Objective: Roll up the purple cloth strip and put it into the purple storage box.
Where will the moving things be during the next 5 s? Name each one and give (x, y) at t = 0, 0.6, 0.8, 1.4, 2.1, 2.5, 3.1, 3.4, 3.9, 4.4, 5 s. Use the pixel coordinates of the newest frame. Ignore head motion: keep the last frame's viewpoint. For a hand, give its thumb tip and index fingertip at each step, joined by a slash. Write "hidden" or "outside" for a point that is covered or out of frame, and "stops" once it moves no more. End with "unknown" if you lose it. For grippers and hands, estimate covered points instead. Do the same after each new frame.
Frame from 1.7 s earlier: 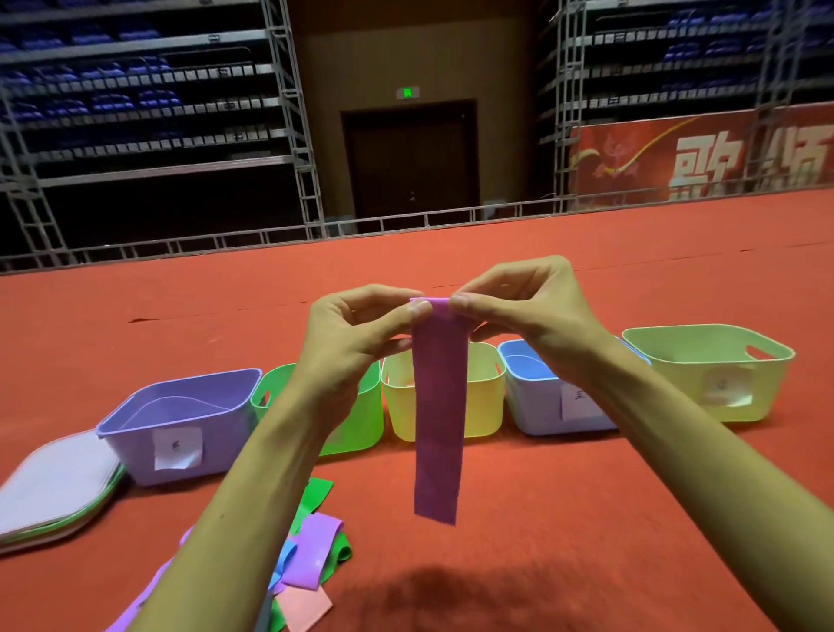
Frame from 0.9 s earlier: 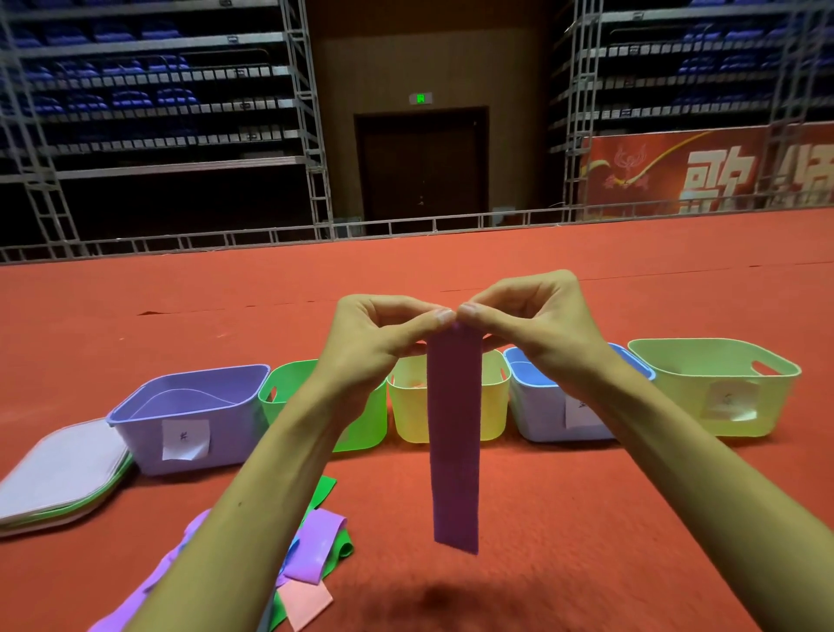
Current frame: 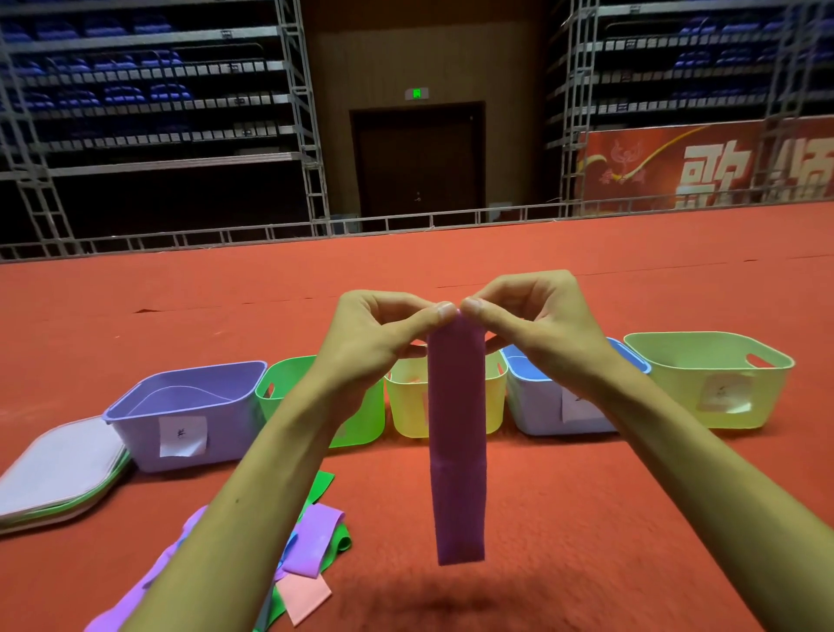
purple cloth strip: (457, 437) (465, 412) (470, 409) (466, 426) (475, 398) (489, 381) (489, 409) (435, 444) (463, 397) (451, 415) (461, 430)
left hand: (450, 310)/(449, 326) (465, 373)/(471, 352) (479, 419)/(482, 423) (448, 389)/(451, 392) (440, 513)/(450, 504) (446, 364)/(457, 369) (458, 348)/(459, 341) (441, 318)/(442, 317) (433, 303)/(439, 312) (437, 293)/(445, 316) (445, 299)/(448, 309)
right hand: (467, 306)/(466, 319) (473, 290)/(472, 298) (488, 266)/(487, 279) (479, 407)/(471, 363) (497, 305)/(502, 298) (495, 288)/(486, 286) (495, 312)/(511, 357) (480, 310)/(471, 319) (464, 297)/(459, 300) (458, 300)/(458, 309) (466, 294)/(464, 303)

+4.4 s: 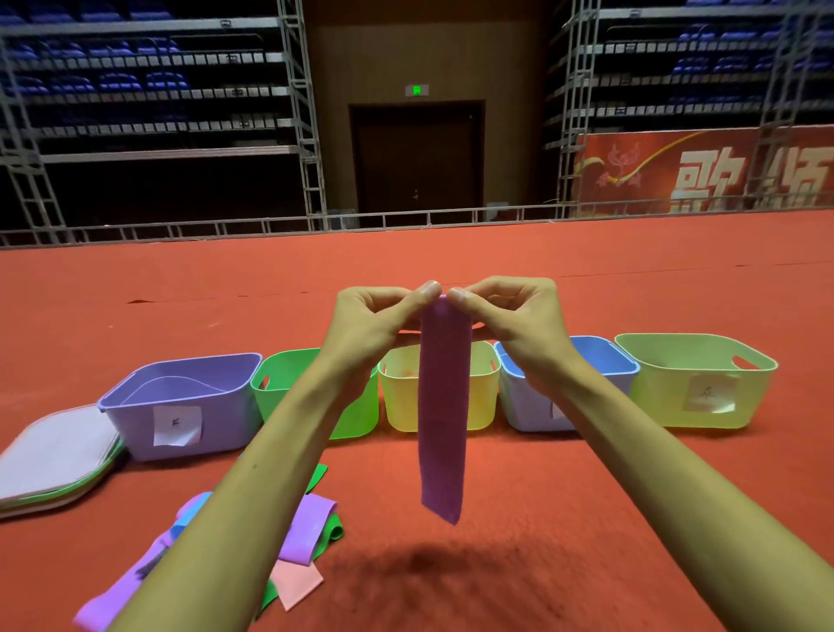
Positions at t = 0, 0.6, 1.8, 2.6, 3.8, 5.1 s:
purple cloth strip: (444, 408) (454, 422) (443, 407) (455, 410) (439, 444) (460, 437)
left hand: (433, 289)/(441, 312) (441, 295)/(445, 305) (438, 316)/(440, 311) (444, 319)/(445, 319) (451, 323)/(456, 322) (461, 330)/(456, 331)
right hand: (454, 297)/(454, 306) (462, 290)/(460, 300) (453, 312)/(450, 305) (455, 327)/(454, 313) (464, 328)/(462, 315) (471, 298)/(470, 340)

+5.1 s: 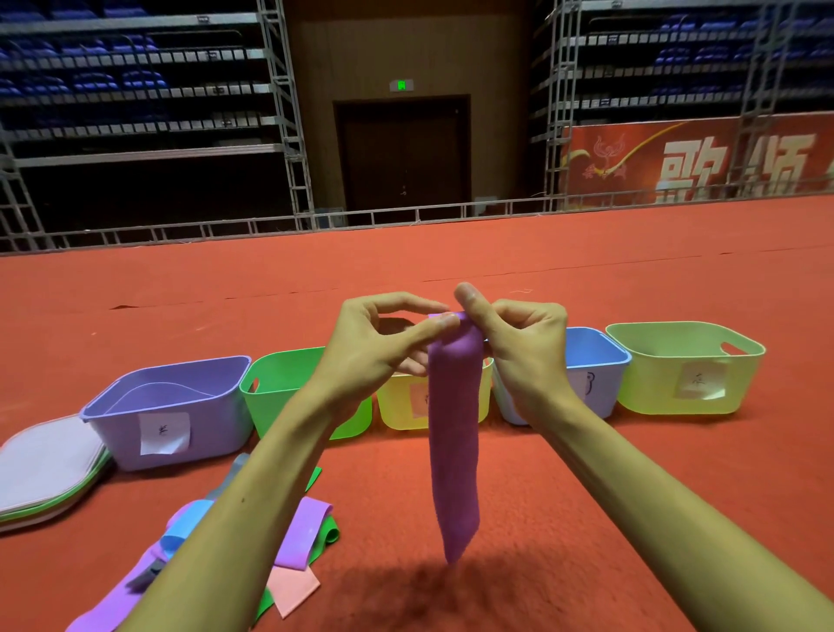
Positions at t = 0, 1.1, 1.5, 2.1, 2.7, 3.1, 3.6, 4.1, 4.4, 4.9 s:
purple cloth strip: (455, 433) (461, 436) (441, 434) (434, 425) (428, 431) (458, 414) (441, 423) (455, 417) (452, 408) (455, 425)
left hand: (452, 324)/(447, 325) (444, 334)/(448, 320) (439, 326)/(447, 313) (435, 326)/(434, 306) (446, 325)/(445, 317) (443, 335)/(442, 311) (442, 336)/(444, 317) (441, 325)/(448, 326) (446, 344)/(442, 321) (441, 335)/(447, 335)
right hand: (461, 290)/(462, 334) (452, 323)/(451, 311) (451, 324)/(450, 312) (453, 315)/(450, 317) (452, 329)/(457, 308) (455, 320)/(453, 323) (456, 320)/(451, 317) (458, 328)/(456, 317) (451, 326)/(447, 333) (455, 340)/(452, 323)

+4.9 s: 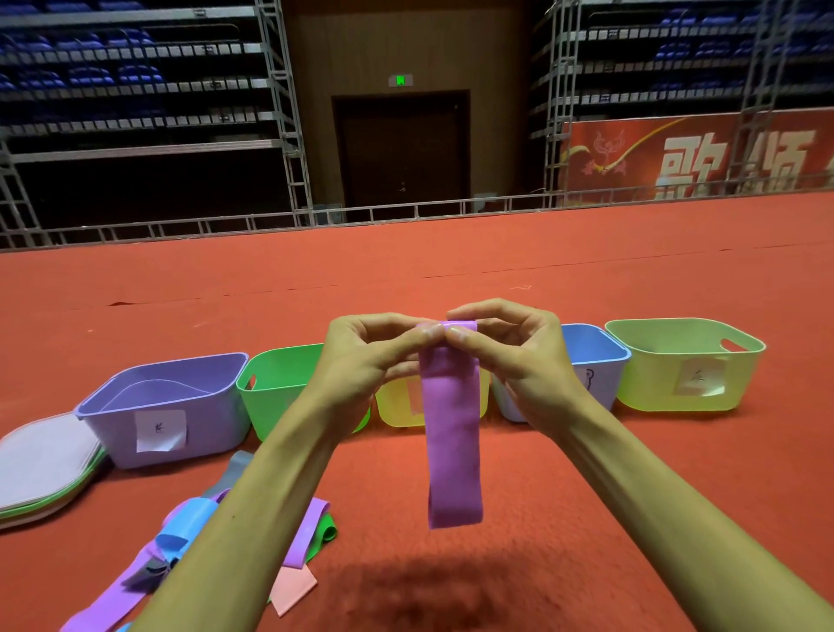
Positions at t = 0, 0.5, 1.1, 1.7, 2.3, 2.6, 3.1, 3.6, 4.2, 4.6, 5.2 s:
purple cloth strip: (452, 422) (464, 407) (464, 407) (456, 405) (457, 388) (461, 378) (450, 377) (446, 370) (440, 368) (440, 359) (420, 372)
left hand: (438, 331)/(444, 331) (442, 351)/(440, 316) (442, 352)/(443, 321) (448, 352)/(441, 325) (443, 350)/(442, 320) (449, 339)/(443, 330) (444, 363)/(436, 324) (438, 357)/(441, 333) (442, 369)/(439, 348) (431, 364)/(437, 367) (413, 384)/(419, 372)
right hand: (453, 336)/(450, 319) (458, 328)/(450, 326) (456, 322)/(451, 329) (457, 322)/(449, 338) (455, 322)/(447, 331) (458, 332)/(449, 323) (454, 335)/(446, 337) (449, 339)/(445, 342) (450, 357)/(445, 352) (445, 356)/(444, 354) (410, 392)/(422, 367)

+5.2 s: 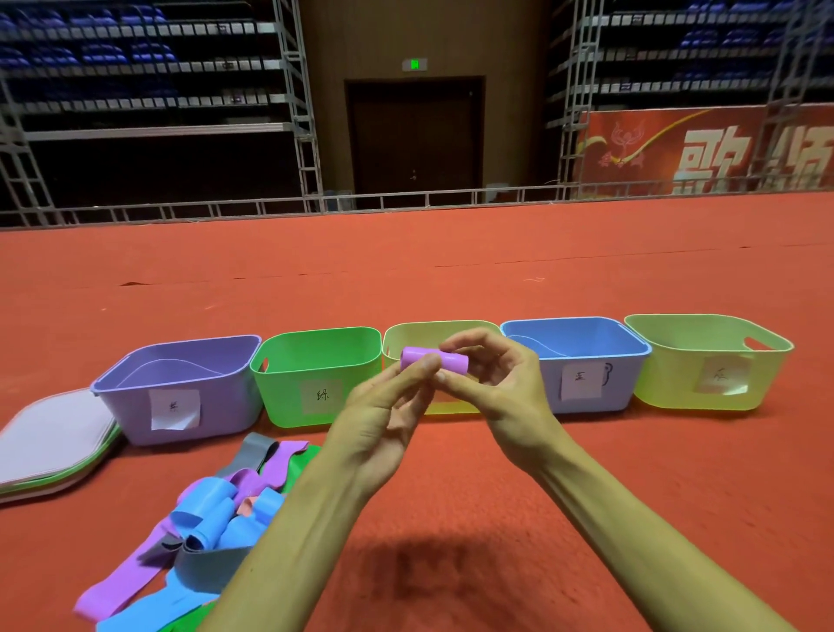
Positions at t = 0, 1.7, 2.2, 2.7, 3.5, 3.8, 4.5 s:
purple cloth strip: (435, 360) hidden hidden (232, 372) hidden hidden hidden
purple cloth strip: (324, 511) (324, 511) (324, 511) (324, 511) (315, 510) (305, 468) (516, 390)

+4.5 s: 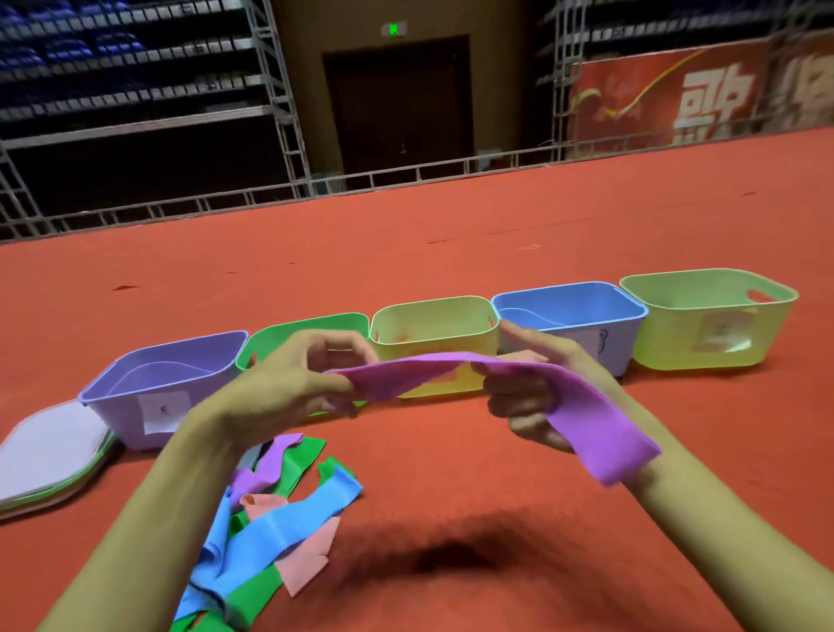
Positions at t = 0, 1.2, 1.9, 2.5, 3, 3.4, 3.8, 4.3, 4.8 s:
purple cloth strip: (502, 369) (461, 375) (386, 366) (422, 371) (427, 377) (419, 374) (437, 376) (430, 381) (415, 377)
left hand: (362, 405)/(380, 378) (332, 320)/(338, 334) (408, 278)/(411, 281) (415, 260)/(412, 272) (415, 251)/(413, 268) (414, 265)/(412, 270) (406, 258)/(411, 276) (408, 268)/(411, 272) (403, 258)/(407, 281)
right hand: (492, 329)/(485, 377) (588, 402)/(588, 418) (435, 317)/(421, 296) (442, 289)/(439, 294) (432, 255)/(425, 271) (422, 248)/(424, 277) (428, 247)/(424, 271) (425, 263)/(422, 270) (426, 254)/(423, 278)

